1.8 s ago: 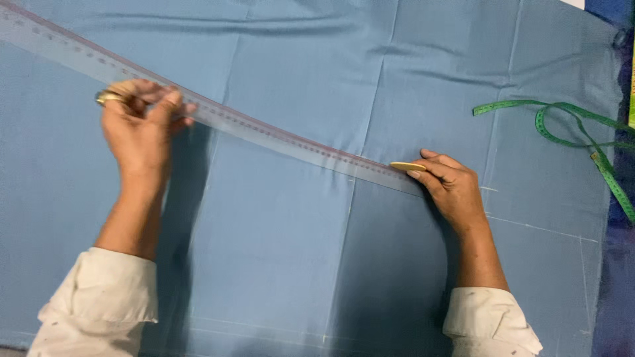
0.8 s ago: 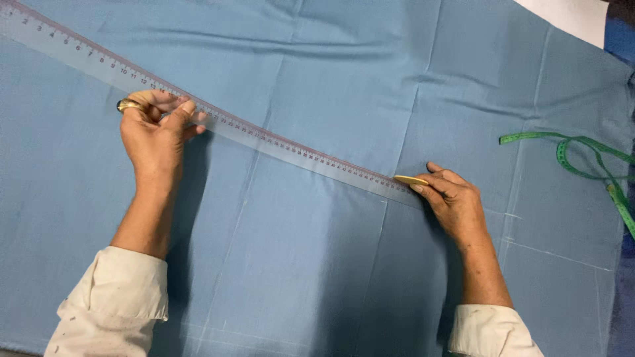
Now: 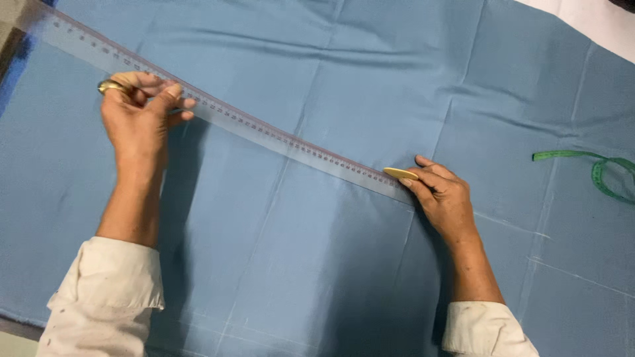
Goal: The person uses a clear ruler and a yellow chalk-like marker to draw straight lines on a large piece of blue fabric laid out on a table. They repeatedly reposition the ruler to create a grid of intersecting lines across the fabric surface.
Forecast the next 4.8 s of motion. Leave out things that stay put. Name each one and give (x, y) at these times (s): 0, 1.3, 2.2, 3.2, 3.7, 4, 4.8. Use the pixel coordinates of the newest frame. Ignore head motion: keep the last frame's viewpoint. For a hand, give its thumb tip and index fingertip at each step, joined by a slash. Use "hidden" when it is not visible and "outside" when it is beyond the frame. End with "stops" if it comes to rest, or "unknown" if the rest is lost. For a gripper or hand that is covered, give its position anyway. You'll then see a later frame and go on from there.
clear plastic ruler: (218, 114) (118, 187) (410, 294) (285, 234) (524, 321) outside (178, 252)
yellow tailor's chalk: (401, 174) (308, 223) outside outside outside outside outside
left hand: (176, 84)/(154, 81) (45, 151)/(31, 149) (394, 309)/(394, 295) (270, 259)/(277, 237) (500, 341)/(493, 338) outside (200, 273)/(168, 224)
right hand: (403, 179)/(403, 174) (314, 235)/(312, 225) outside outside outside outside outside

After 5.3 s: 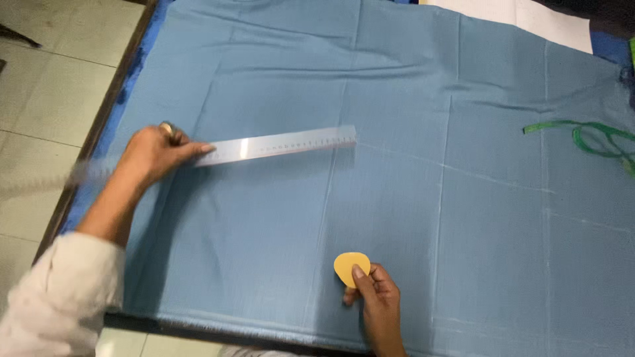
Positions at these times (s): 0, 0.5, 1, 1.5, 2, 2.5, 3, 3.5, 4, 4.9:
clear plastic ruler: (189, 156) (188, 97) (193, 94) (194, 93) (193, 91) (192, 87) (195, 94) (311, 163) (326, 165) (328, 162)
yellow tailor's chalk: (351, 269) (371, 199) (362, 134) (357, 138) (355, 141) (354, 139) (351, 199) (355, 211) (356, 202) (356, 134)
left hand: (210, 147)/(185, 158) (230, 103)/(208, 98) (228, 102)/(213, 99) (228, 103)/(212, 100) (227, 100)/(212, 96) (227, 96)/(210, 91) (233, 92)/(203, 94) (312, 142)/(311, 135) (333, 166)/(329, 151) (330, 165)/(328, 138)
right hand: (357, 268)/(349, 272) (366, 200)/(370, 205) (358, 137)/(372, 126) (353, 142)/(363, 131) (353, 144)/(363, 131) (352, 142)/(359, 130) (345, 206)/(355, 190) (353, 214)/(364, 202) (354, 204)/(363, 193) (358, 131)/(361, 123)

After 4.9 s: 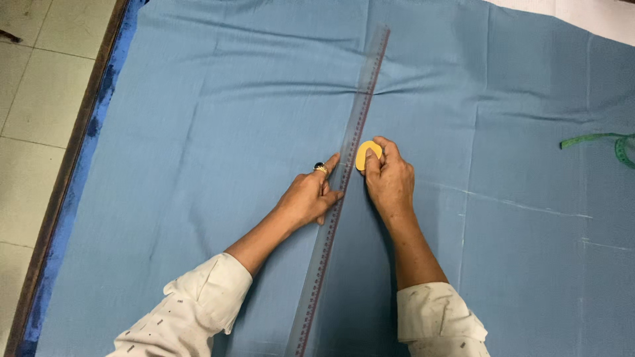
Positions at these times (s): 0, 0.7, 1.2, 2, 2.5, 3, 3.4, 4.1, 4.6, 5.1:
clear plastic ruler: (337, 190) (337, 185) (338, 187) (331, 219) (326, 236) (321, 241) (248, 181) (185, 110) (185, 104) (172, 120)
yellow tailor's chalk: (368, 156) (365, 153) (354, 210) (347, 241) (339, 273) outside (369, 316) (397, 187) (382, 170) (386, 201)
left hand: (339, 196)/(336, 162) (338, 195)/(337, 160) (340, 201)/(338, 160) (333, 242)/(327, 197) (324, 258)/(319, 213) (322, 253)/(318, 229) (237, 174)/(252, 158) (224, 120)/(192, 114) (224, 115)/(191, 107) (199, 126)/(171, 118)
right hand: (371, 154)/(374, 142) (367, 150)/(370, 138) (354, 207)/(355, 195) (349, 238)/(351, 224) (339, 270)/(340, 256) (338, 347)/(327, 339) (368, 316)/(365, 320) (395, 187)/(401, 183) (379, 171)/(387, 156) (382, 204)/(392, 188)

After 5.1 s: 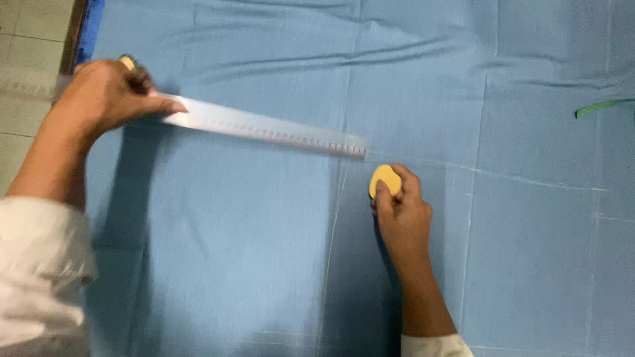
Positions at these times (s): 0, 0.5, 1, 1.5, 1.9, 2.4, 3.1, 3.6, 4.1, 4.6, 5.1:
clear plastic ruler: (149, 105) (150, 137) (148, 135) (141, 133) (138, 197) (132, 193) (125, 201) (120, 257) (122, 254) (113, 266) (118, 303)
yellow tailor's chalk: (385, 182) (373, 187) (370, 190) (364, 195) (371, 235) (362, 237) (357, 257) (360, 282) (355, 286) (352, 315) (355, 321)
left hand: (178, 110)/(147, 102) (189, 145)/(159, 137) (186, 145)/(154, 135) (180, 143)/(149, 136) (174, 203)/(144, 195) (170, 197)/(139, 190) (165, 206)/(129, 201) (160, 256)/(128, 255) (160, 254)/(125, 253) (151, 267)/(114, 265) (155, 302)/(120, 304)
right hand: (381, 186)/(391, 168) (372, 189)/(382, 172) (368, 194)/(377, 175) (361, 201)/(369, 183) (367, 241)/(379, 221) (357, 242)/(369, 222) (353, 266)/(361, 245) (356, 291)/(366, 267) (350, 295)/(360, 272) (347, 327)/(356, 301) (351, 334)/(361, 307)

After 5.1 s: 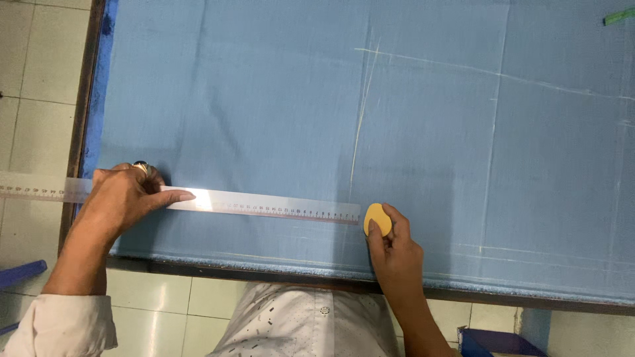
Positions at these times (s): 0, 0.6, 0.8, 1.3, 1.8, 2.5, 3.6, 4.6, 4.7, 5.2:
clear plastic ruler: (157, 197) (150, 189) (191, 104) (366, 93) (368, 88) (368, 85) (360, 137) (354, 178) (353, 176) (339, 195)
yellow tailor's chalk: (377, 220) (370, 248) (402, 224) (412, 95) (406, 23) (394, 70) (380, 132) (367, 228) (365, 266) (425, 294)
left hand: (190, 198)/(157, 202) (184, 189)/(155, 195) (196, 105)/(203, 92) (372, 95)/(365, 79) (369, 93)/(366, 57) (370, 92)/(369, 54) (360, 143)/(357, 100) (359, 191)/(351, 145) (357, 187)/(349, 141) (346, 189)/(337, 173)
right hand: (373, 229)/(383, 209) (366, 256)/(373, 234) (398, 234)/(409, 213) (413, 94)/(422, 79) (405, 18)/(412, 3) (392, 69)/(398, 55) (377, 129)/(382, 115) (367, 231)/(368, 212) (363, 271)/(363, 250) (426, 303)/(431, 273)

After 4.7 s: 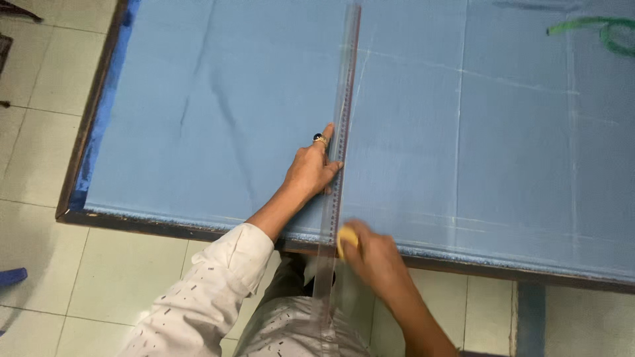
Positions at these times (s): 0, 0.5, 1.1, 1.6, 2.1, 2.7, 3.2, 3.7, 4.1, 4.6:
clear plastic ruler: (336, 161) (323, 178) (239, 208) (254, 157) (227, 25) (218, 20) (233, 26) (231, 16) (367, 22) (392, 63)
yellow tailor's chalk: (346, 242) (403, 269) (394, 296) (381, 266) (401, 221) (407, 87) (421, 54) (409, 64) (426, 86) (409, 75)
left hand: (340, 169)/(333, 130) (330, 172)/(322, 159) (238, 190)/(229, 185) (254, 149)/(246, 141) (249, 15)/(250, 23) (257, 27)/(227, 32) (268, 30)/(236, 35) (268, 25)/(233, 26) (362, 14)/(362, 4) (400, 65)/(391, 63)
right hand: (344, 245)/(345, 228) (403, 274)/(408, 250) (395, 296)/(387, 288) (381, 267)/(372, 261) (401, 220)/(393, 220) (403, 92)/(418, 103) (417, 56)/(428, 71) (405, 67)/(412, 83) (427, 88)/(424, 104) (407, 76)/(411, 91)

